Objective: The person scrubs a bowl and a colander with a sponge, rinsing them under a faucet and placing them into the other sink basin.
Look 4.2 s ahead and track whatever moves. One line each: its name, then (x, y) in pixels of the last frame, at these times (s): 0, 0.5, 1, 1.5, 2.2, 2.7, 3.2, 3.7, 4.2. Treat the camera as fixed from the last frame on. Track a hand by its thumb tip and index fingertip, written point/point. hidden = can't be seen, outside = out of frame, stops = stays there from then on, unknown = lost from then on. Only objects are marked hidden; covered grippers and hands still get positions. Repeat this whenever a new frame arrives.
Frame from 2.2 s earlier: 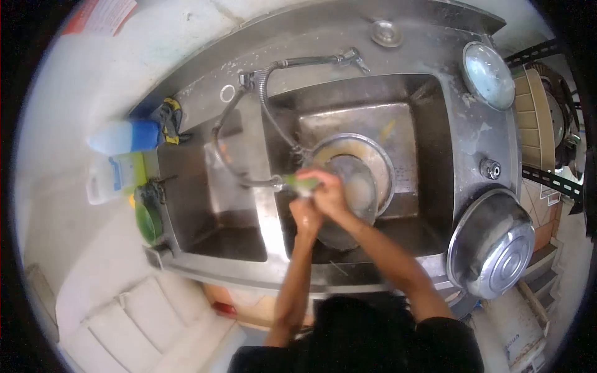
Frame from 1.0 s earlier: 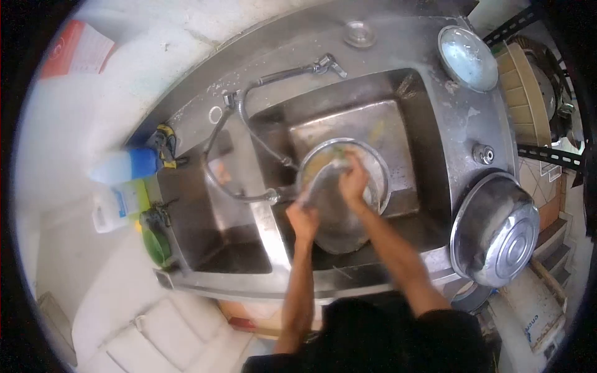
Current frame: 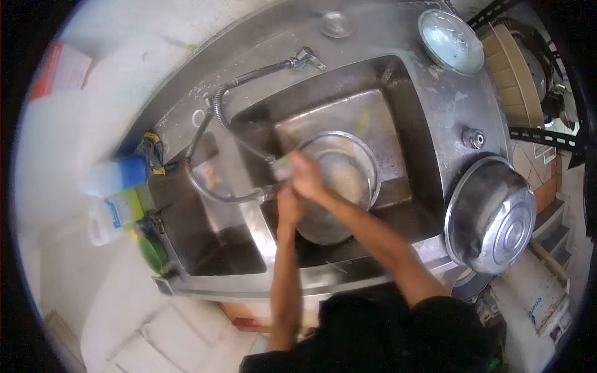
steel mesh colander: (330, 200) (336, 199) (340, 212) (333, 204) (324, 194) (326, 204) (324, 206) (324, 205) (334, 199)
green scouring sponge with pink cloth: (283, 167) (283, 181) (304, 154) (324, 142) (325, 138) (342, 149) (301, 164) (336, 154) (308, 204)
left hand: (298, 189)/(293, 176) (306, 198)/(299, 187) (313, 220)/(304, 203) (313, 199)/(300, 177) (304, 207)/(298, 185) (303, 227)/(296, 209) (291, 206)/(292, 187) (301, 218)/(300, 190) (307, 217)/(292, 203)
right hand: (297, 165)/(291, 155) (306, 184)/(295, 169) (320, 163)/(314, 153) (332, 153)/(330, 138) (330, 157)/(323, 142) (338, 155)/(333, 140) (322, 170)/(314, 160) (335, 164)/(331, 152) (300, 208)/(304, 196)

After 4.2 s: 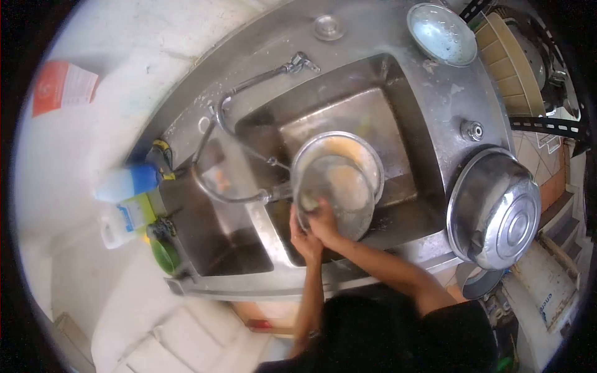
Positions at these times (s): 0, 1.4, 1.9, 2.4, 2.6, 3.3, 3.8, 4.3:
steel mesh colander: (336, 198) (314, 208) (316, 209) (315, 212) (327, 212) (360, 195) (378, 176) (365, 191)
green scouring sponge with pink cloth: (311, 203) (329, 235) (338, 229) (302, 204) (322, 229) (363, 234) (342, 160) (339, 194)
left hand: (310, 215)/(295, 203) (293, 221)/(286, 198) (297, 223)/(289, 200) (295, 228)/(284, 218) (299, 228)/(290, 224) (326, 194)/(319, 186) (344, 203)/(337, 191) (338, 209)/(320, 184)
right hand: (303, 207)/(307, 196) (328, 232)/(327, 227) (341, 227)/(335, 219) (303, 210)/(298, 202) (326, 228)/(320, 223) (368, 229)/(365, 231) (343, 164)/(346, 154) (350, 191)/(345, 178)

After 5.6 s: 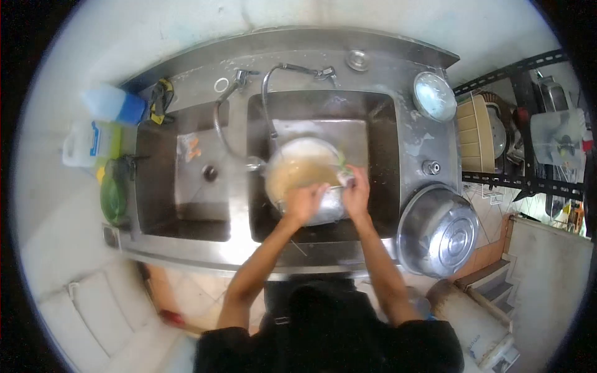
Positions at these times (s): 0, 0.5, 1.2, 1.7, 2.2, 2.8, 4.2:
steel mesh colander: (308, 189) (319, 196) (318, 164) (297, 181) (300, 193) (300, 191) (287, 142)
green scouring sponge with pink cloth: (344, 171) (439, 83) (349, 122) (299, 158) (295, 173) (323, 150) (301, 207)
left hand: (328, 186)/(319, 193) (304, 182)/(298, 189) (305, 143)/(303, 146) (281, 158)/(289, 160) (280, 171)/(282, 160) (283, 179)/(275, 172) (250, 178)/(258, 159)
right hand: (353, 181)/(347, 166) (441, 95)/(446, 84) (360, 131)/(360, 118) (317, 162)/(310, 151) (306, 180)/(296, 172) (322, 161)/(318, 148) (323, 182)/(318, 174)

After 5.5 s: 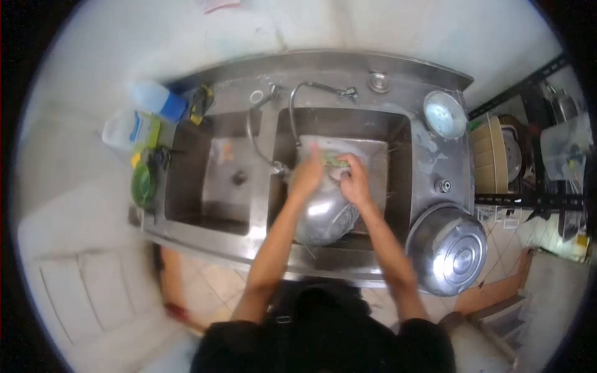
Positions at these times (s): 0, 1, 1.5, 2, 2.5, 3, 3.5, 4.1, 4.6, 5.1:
steel mesh colander: (326, 205) (328, 202) (325, 205) (308, 203) (291, 200) (291, 208) (292, 199) (290, 193) (300, 189) (331, 180)
green scouring sponge with pink cloth: (335, 164) (343, 176) (337, 179) (331, 165) (293, 163) (302, 180) (309, 160) (278, 217) (302, 224) (349, 211)
left hand: (314, 143)/(321, 158) (315, 182)/(320, 195) (315, 181)/(317, 193) (313, 165)/(306, 176) (272, 177)/(281, 194) (290, 153)/(301, 166) (264, 200)/(269, 200) (276, 165)/(286, 170) (286, 169)/(291, 171) (291, 180)/(306, 176)
right hand: (347, 168)/(341, 154) (343, 182)/(343, 174) (340, 183)/(337, 175) (332, 171)/(332, 161) (304, 168)/(297, 157) (303, 178)/(299, 167) (309, 164)/(310, 155) (288, 222)/(276, 216) (315, 221)/(307, 216) (352, 215)/(349, 206)

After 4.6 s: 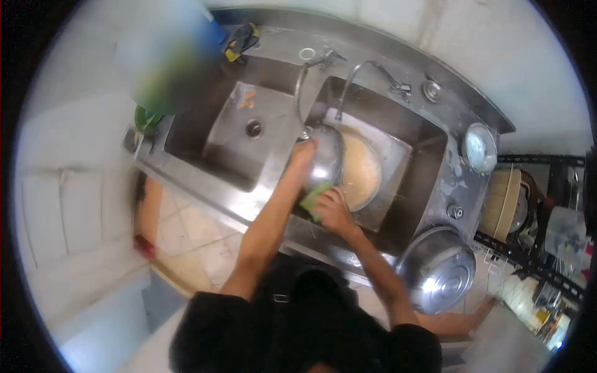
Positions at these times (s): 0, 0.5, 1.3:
steel mesh colander: (322, 163) (360, 166) (363, 157)
green scouring sponge with pink cloth: (316, 200) (370, 204) (443, 168)
left hand: (316, 137)/(319, 142) (317, 151)/(332, 152) (311, 147)/(326, 150)
right hand: (330, 202)/(325, 195) (370, 208)/(372, 199) (460, 158)/(460, 154)

